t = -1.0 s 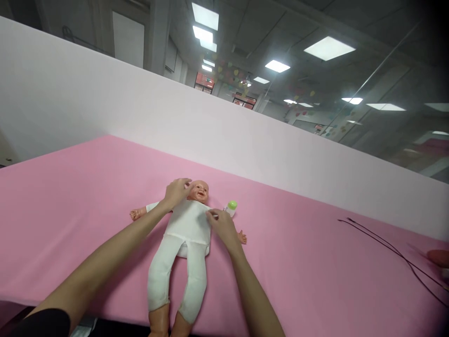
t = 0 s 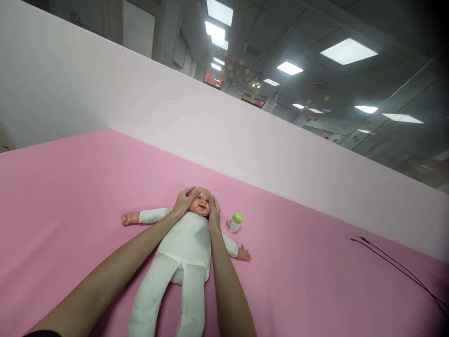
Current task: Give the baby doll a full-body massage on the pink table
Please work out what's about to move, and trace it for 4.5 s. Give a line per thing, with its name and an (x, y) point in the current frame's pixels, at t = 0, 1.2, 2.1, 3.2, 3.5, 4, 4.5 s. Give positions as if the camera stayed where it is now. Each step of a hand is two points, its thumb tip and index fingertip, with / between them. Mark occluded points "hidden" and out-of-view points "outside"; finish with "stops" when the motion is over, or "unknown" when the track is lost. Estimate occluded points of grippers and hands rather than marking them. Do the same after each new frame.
left hand: (199, 190)/(199, 192) (193, 191)/(196, 190) (196, 207)/(195, 190) stops
right hand: (211, 196)/(207, 196) (217, 200)/(210, 198) (202, 211)/(212, 197) (200, 211)/(211, 198) (203, 209)/(211, 197) (209, 207)/(211, 198) (210, 207)/(212, 198)

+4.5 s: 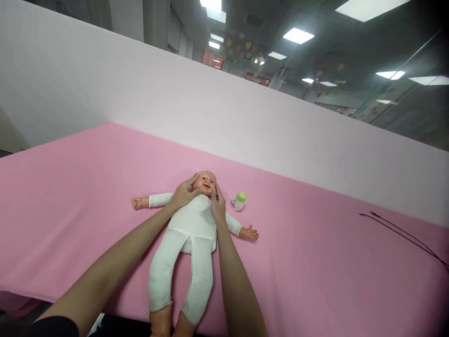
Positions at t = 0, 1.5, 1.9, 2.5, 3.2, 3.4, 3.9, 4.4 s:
left hand: (202, 189)/(198, 174) (196, 182)/(193, 170) (179, 218)/(179, 203) (146, 269)/(153, 247) (144, 270)/(148, 239) (143, 270)/(146, 239) (144, 271)/(146, 239) (138, 277)/(142, 245)
right hand: (215, 188)/(217, 181) (215, 192)/(219, 184) (215, 215)/(219, 202) (212, 216)/(217, 203) (211, 220)/(214, 205) stops

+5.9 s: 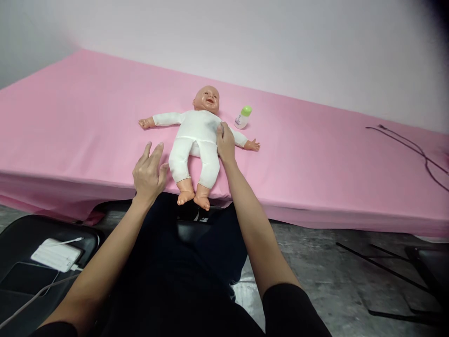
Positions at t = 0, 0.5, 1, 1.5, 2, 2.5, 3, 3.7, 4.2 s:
left hand: (167, 163)/(163, 144) (167, 162)/(163, 144) (166, 162)/(163, 145) (171, 160)/(173, 149) (194, 155)/(189, 153) (197, 103)/(197, 106) (202, 88)/(201, 89) (205, 90)/(204, 94) (207, 107)/(198, 93)

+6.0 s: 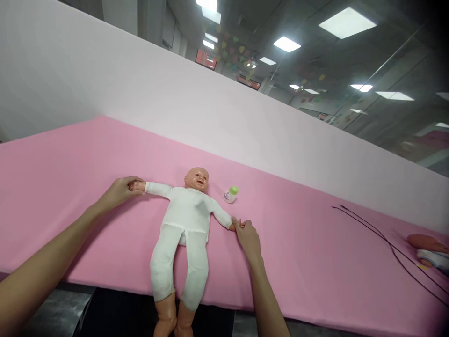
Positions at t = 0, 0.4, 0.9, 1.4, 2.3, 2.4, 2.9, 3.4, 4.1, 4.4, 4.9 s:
right hand: (235, 217)/(240, 227) (226, 209)/(227, 205) (216, 208)/(215, 203) (214, 214)/(211, 206) (213, 215)/(207, 209) (211, 217)/(201, 213) (222, 206)/(223, 205) (211, 216)/(203, 210) (212, 216)/(202, 210) (212, 213)/(211, 205) (213, 214)/(209, 206)

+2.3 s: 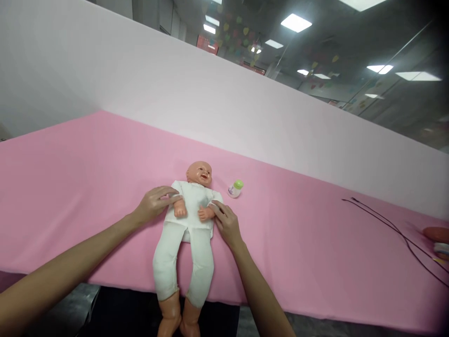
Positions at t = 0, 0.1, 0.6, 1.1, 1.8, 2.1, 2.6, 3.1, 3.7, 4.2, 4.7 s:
left hand: (172, 197)/(179, 196) (174, 200)/(182, 201) (161, 182)/(161, 181) (170, 199)/(181, 201) (169, 199)/(181, 200) (168, 191)/(172, 187) (168, 193)/(173, 191) (163, 183)/(163, 183) (169, 191)/(162, 171) (148, 180)/(142, 179) (236, 170)/(240, 179)
right hand: (217, 211)/(211, 205) (215, 213)/(205, 209) (227, 202)/(228, 201) (216, 212)/(207, 205) (216, 212)/(206, 206) (216, 208)/(214, 200) (218, 210)/(213, 201) (228, 202)/(228, 201) (225, 207)/(227, 197) (246, 208)/(247, 208) (259, 193)/(254, 181)

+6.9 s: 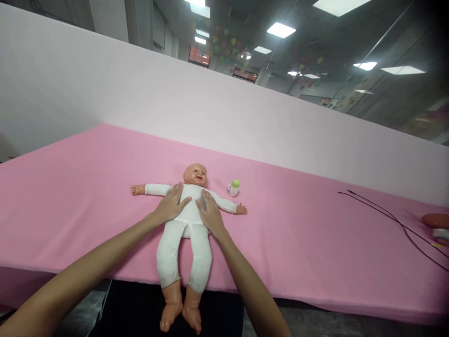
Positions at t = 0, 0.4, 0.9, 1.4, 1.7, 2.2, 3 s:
left hand: (190, 198)/(183, 185) (182, 197)/(178, 186) (183, 200)/(182, 186) (168, 199)/(165, 182) (168, 199)/(162, 182) (178, 198)/(178, 186) (148, 190)/(143, 190)
right hand: (198, 200)/(201, 190) (216, 202)/(219, 198) (205, 201)/(209, 193) (219, 205)/(222, 199) (226, 205)/(228, 201) (211, 202)/(212, 195) (233, 203)/(234, 204)

